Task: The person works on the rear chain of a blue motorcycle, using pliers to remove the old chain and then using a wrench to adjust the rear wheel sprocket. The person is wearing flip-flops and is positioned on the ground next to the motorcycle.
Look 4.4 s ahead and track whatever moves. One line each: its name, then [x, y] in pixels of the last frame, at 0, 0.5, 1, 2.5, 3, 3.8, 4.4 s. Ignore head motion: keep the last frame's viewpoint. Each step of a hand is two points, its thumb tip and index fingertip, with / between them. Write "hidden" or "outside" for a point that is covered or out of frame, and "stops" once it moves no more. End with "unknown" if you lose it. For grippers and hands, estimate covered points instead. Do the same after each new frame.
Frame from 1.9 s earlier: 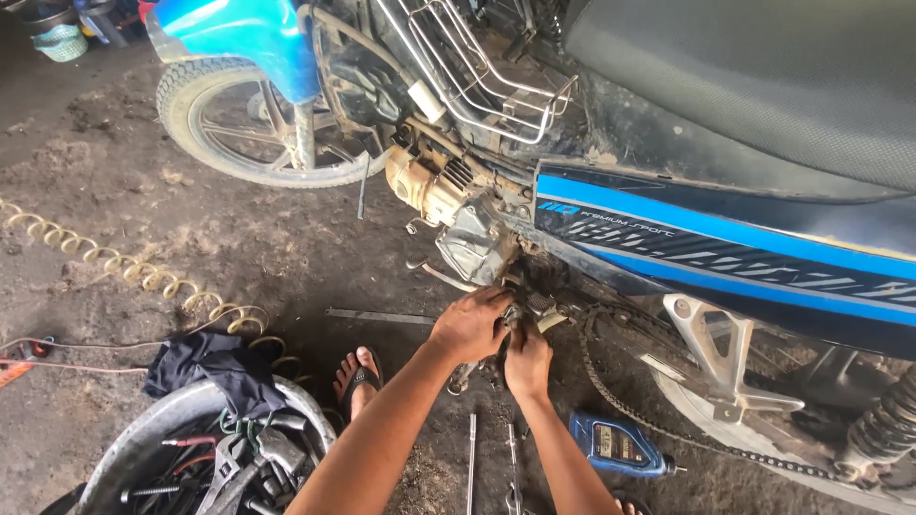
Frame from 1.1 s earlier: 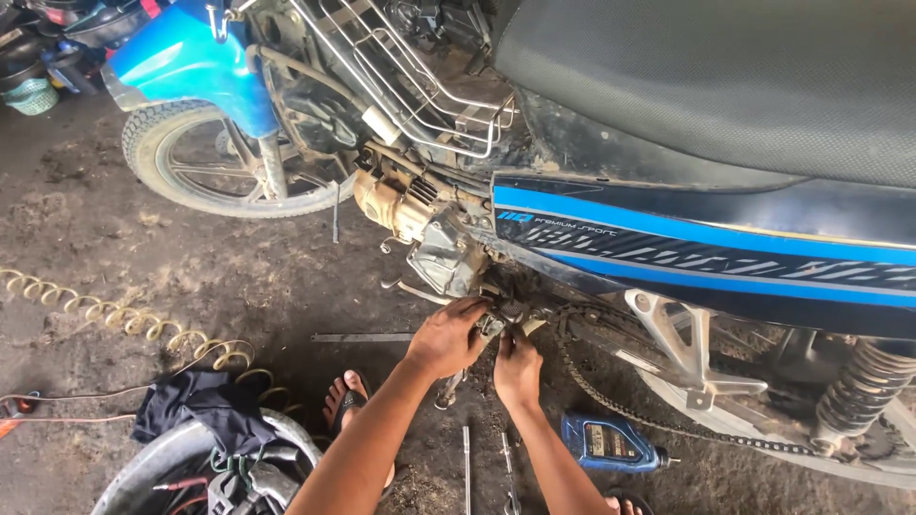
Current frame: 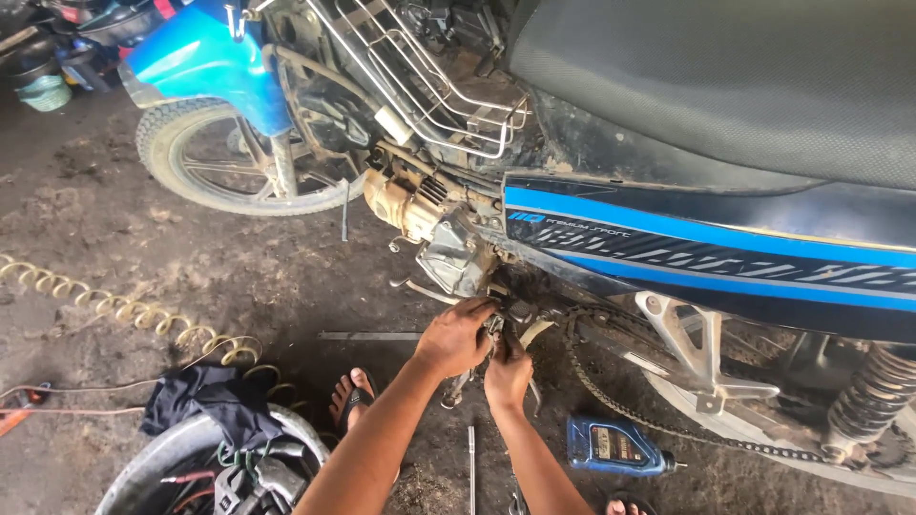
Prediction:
black-handled scissors: [504, 340] [506, 341] [500, 340] [527, 334] [528, 329] [518, 336] [517, 336]
right hand: [501, 333]/[502, 323] [505, 337]/[506, 326] [494, 335]/[495, 322] [520, 344]/[523, 335] [523, 332]/[525, 322] [515, 335]/[518, 324] [515, 330]/[525, 319]

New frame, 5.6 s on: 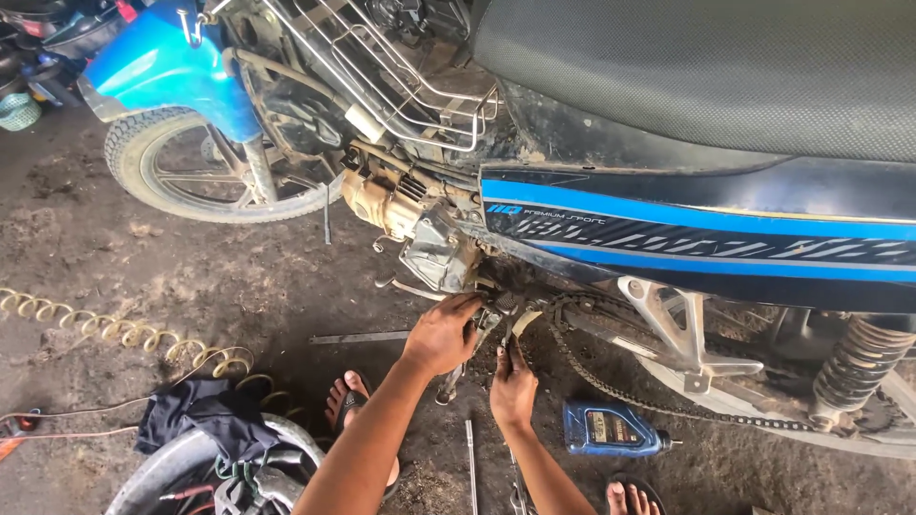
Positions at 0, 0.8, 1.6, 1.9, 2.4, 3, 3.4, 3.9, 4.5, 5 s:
black-handled scissors: [508, 338] [504, 344] hidden hidden [531, 356] [538, 305] [499, 274] [517, 278] [540, 283] [540, 287]
right hand: [504, 352]/[511, 337] [496, 343]/[499, 338] [603, 377]/[603, 375] [559, 366]/[563, 362] [524, 361]/[525, 345] [534, 331]/[533, 304] [526, 291]/[524, 291] [513, 285]/[514, 290] [551, 304]/[550, 298] [555, 310]/[555, 309]

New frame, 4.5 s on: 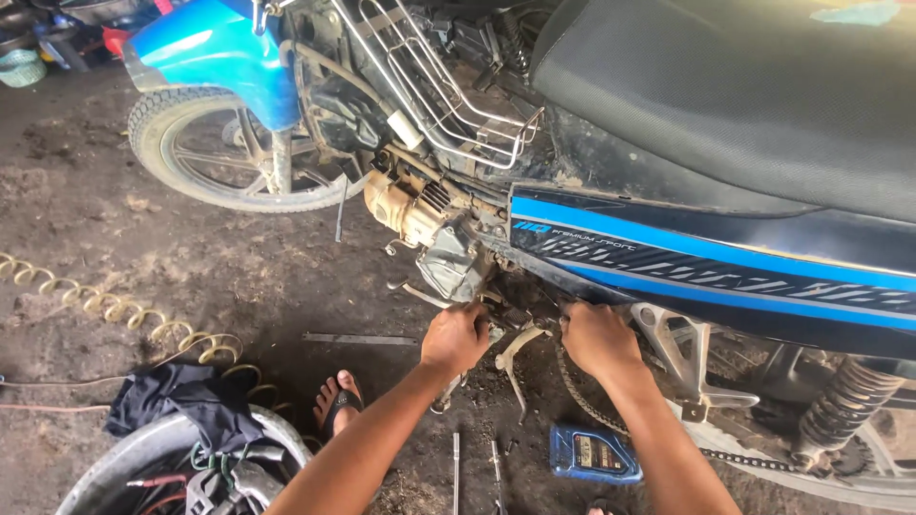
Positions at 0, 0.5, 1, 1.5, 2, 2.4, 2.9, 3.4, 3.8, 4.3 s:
black-handled scissors: [560, 305] [557, 308] [549, 327] [528, 330] [522, 320] [524, 316] [514, 345] [513, 347] [512, 344] [512, 353]
right hand: [570, 326]/[567, 320] [573, 332]/[571, 331] [560, 339]/[560, 334] [522, 345]/[528, 320] [518, 337]/[517, 327] [518, 346]/[519, 328] [514, 360]/[518, 339] [511, 359]/[511, 338] [513, 353]/[510, 340] [518, 360]/[509, 352]

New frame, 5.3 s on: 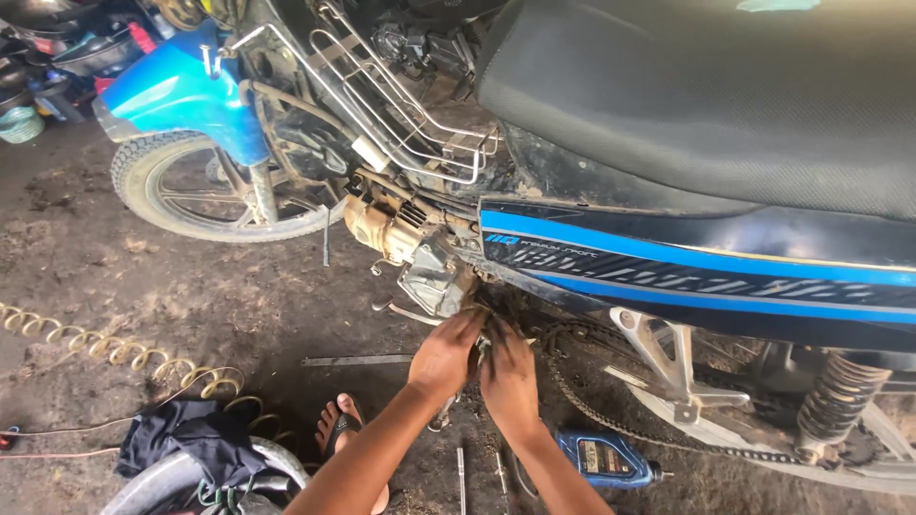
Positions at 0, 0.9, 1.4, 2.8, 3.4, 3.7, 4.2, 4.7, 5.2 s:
motorcycle drive chain: [601, 421] [601, 421] [601, 421] [601, 421] [601, 421] [619, 423] [633, 445] [673, 497] [709, 423]
left hand: [466, 346]/[476, 313] [482, 361]/[501, 317] [294, 376]/[299, 347] outside/[480, 513] [528, 449]/[523, 433] [543, 388]/[527, 366] [558, 375]/[545, 378] [550, 383]/[540, 379] [541, 322]/[531, 322]
right hand: [494, 357]/[498, 329] [504, 422]/[514, 396] [517, 458]/[519, 456] outside outside [754, 508]/[742, 498] [818, 486]/[803, 489] outside/[905, 510] outside

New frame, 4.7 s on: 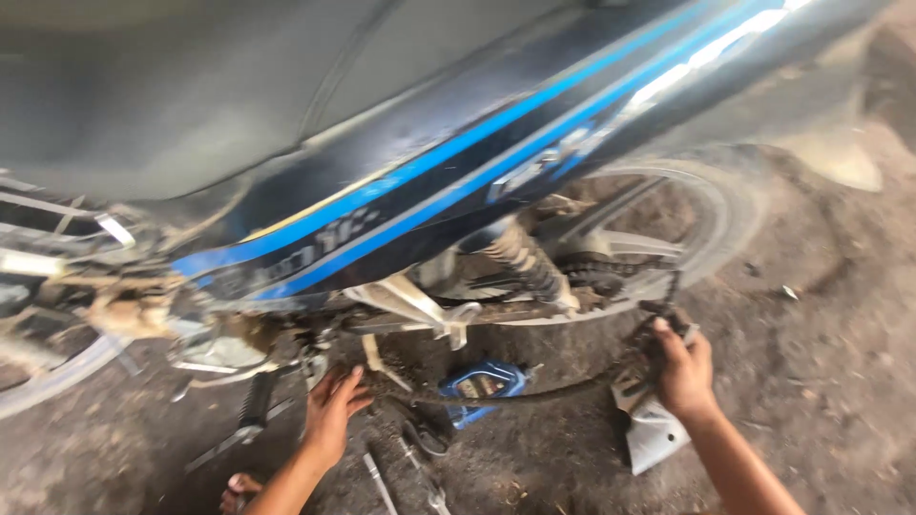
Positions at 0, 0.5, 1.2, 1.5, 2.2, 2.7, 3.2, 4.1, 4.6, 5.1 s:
motorcycle drive chain: [508, 399] [490, 327] [432, 388] [508, 388] [524, 403] [527, 393] [469, 368] [457, 341] [471, 335] [446, 365]
pliers with dark green handles: [661, 358] [664, 302] [652, 323] [547, 437] [539, 475] [532, 436] [489, 433] hidden hidden [680, 310]
left hand: [354, 374]/[355, 370] [292, 333]/[291, 336] [136, 443]/[142, 451] outside/[307, 504] outside/[383, 508] [391, 499]/[390, 469] [412, 466]/[400, 395] [392, 375]/[403, 395] [400, 388]/[413, 409] [346, 418]/[351, 442]
right hand: [658, 321]/[644, 309] [667, 263]/[663, 254] [619, 301]/[620, 289] [521, 415]/[526, 426] [520, 451]/[520, 450] [510, 422]/[522, 397] [457, 408]/[459, 400] [488, 448]/[497, 440] [571, 395]/[567, 385] [625, 331]/[615, 313]

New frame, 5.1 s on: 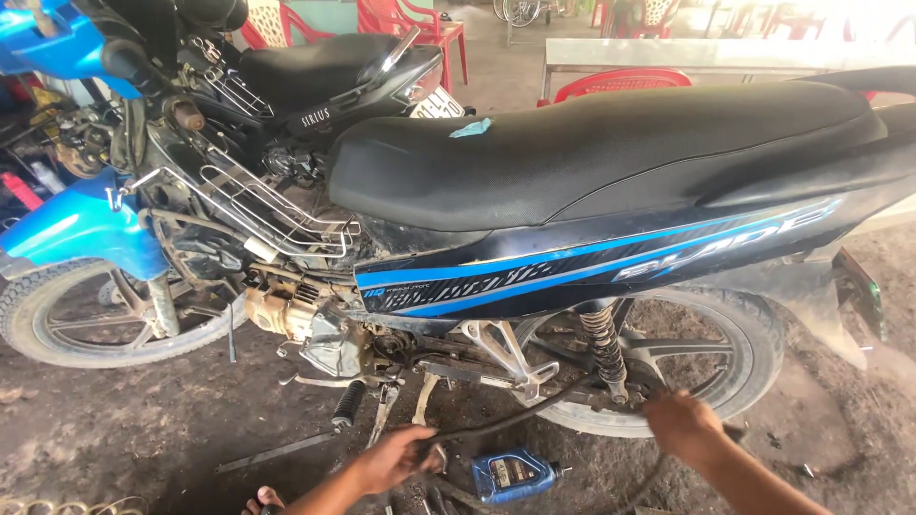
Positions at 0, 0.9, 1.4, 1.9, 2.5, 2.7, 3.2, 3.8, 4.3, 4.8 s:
pliers with dark green handles: [708, 422] [511, 464] [492, 460] [481, 468] [478, 463] [477, 470] [475, 463] [477, 459] [471, 456] [488, 466]
left hand: [428, 428]/[428, 448] [423, 430]/[430, 439] [421, 420]/[431, 420] [422, 414]/[432, 421] [429, 418]/[437, 431] [428, 419]/[437, 430] [432, 420]/[443, 433] stops
right hand: [661, 430]/[653, 414] [509, 481]/[515, 467] [497, 471]/[507, 469] [490, 478]/[496, 476] [485, 470]/[488, 473] [484, 474]/[491, 479] [484, 468]/[491, 471] [477, 467]/[487, 481] [505, 481]/[502, 467] [497, 478]/[508, 483]

